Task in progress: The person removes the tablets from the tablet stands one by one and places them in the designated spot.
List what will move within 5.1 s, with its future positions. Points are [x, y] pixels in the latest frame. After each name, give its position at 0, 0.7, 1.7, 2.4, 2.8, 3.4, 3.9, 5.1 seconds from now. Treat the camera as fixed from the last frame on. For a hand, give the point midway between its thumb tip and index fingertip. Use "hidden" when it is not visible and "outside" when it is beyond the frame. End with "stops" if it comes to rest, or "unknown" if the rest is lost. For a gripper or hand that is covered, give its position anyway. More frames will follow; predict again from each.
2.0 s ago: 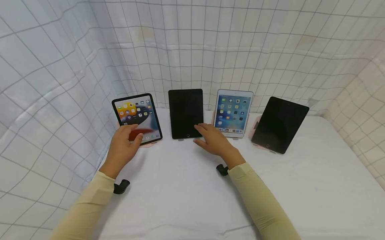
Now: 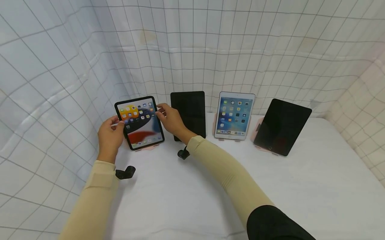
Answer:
black-framed tablet with colorful screen: [140, 123] [139, 123] [144, 133] [145, 151] [141, 162] [137, 173] [136, 176] [137, 180]
left hand: [113, 117] [113, 120] [117, 123] [120, 138] [118, 147] [116, 159] [115, 162] [115, 165]
right hand: [151, 110] [151, 112] [157, 120] [158, 137] [156, 147] [153, 159] [152, 162] [153, 165]

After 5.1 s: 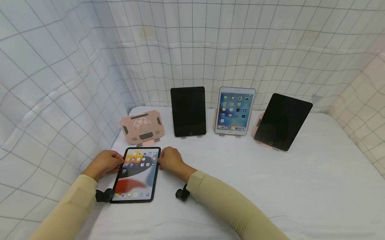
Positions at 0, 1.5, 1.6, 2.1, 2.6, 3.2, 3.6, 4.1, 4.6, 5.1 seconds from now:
left hand: [117, 161] [119, 147] [124, 142] [145, 116] [160, 103] [166, 100] [165, 100] [165, 101] [164, 101] [163, 105]
right hand: [154, 160] [162, 145] [169, 138] [196, 113] [199, 101] [198, 99] [198, 98] [198, 99] [198, 100] [199, 103]

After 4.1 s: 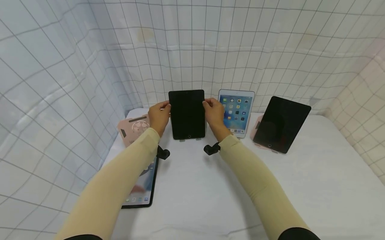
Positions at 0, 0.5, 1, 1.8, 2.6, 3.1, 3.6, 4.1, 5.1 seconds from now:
black tablet with dark screen: [188, 115] [187, 116] [187, 118] [181, 135] [177, 153] [177, 160] [176, 170] [174, 177] [174, 180]
left hand: [164, 103] [163, 103] [162, 107] [157, 121] [153, 136] [153, 142] [152, 152] [151, 159] [149, 161]
right hand: [198, 101] [198, 103] [198, 105] [193, 121] [189, 136] [189, 143] [188, 152] [187, 159] [188, 162]

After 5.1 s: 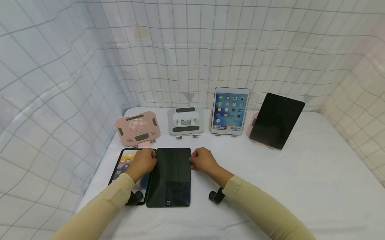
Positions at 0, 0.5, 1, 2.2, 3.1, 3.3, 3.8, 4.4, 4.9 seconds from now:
black tablet with dark screen: [171, 177] [171, 176] [171, 176] [181, 178] stops
white tablet with blue screen: [230, 111] [230, 111] [230, 111] [230, 111] [230, 112] [230, 112] [231, 112] [233, 116] [226, 129]
left hand: [146, 159] [147, 160] [148, 160] [203, 122] [208, 99] [209, 100] [209, 102] [212, 107] [203, 120]
right hand: [185, 160] [185, 160] [185, 160] [238, 119] [242, 101] [241, 101] [242, 102] [245, 105] [240, 116]

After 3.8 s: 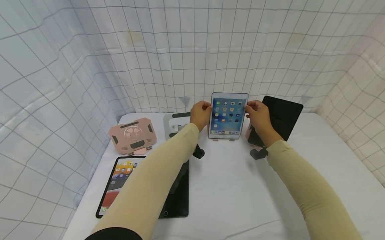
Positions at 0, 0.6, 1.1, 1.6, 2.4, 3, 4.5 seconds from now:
white tablet with blue screen: [228, 116] [231, 120] [224, 134] [220, 152] [211, 172] [210, 180] [210, 184]
left hand: [205, 106] [208, 111] [200, 125] [194, 138] [186, 156] [183, 164] [183, 166]
right hand: [239, 105] [243, 108] [238, 120] [233, 134] [223, 153] [219, 161] [218, 165]

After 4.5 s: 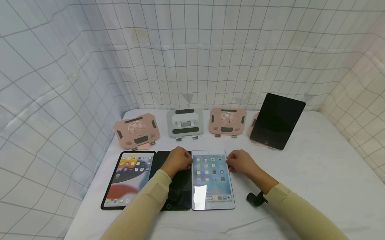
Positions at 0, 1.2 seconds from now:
left hand: [186, 162] [214, 132]
right hand: [220, 161] [270, 134]

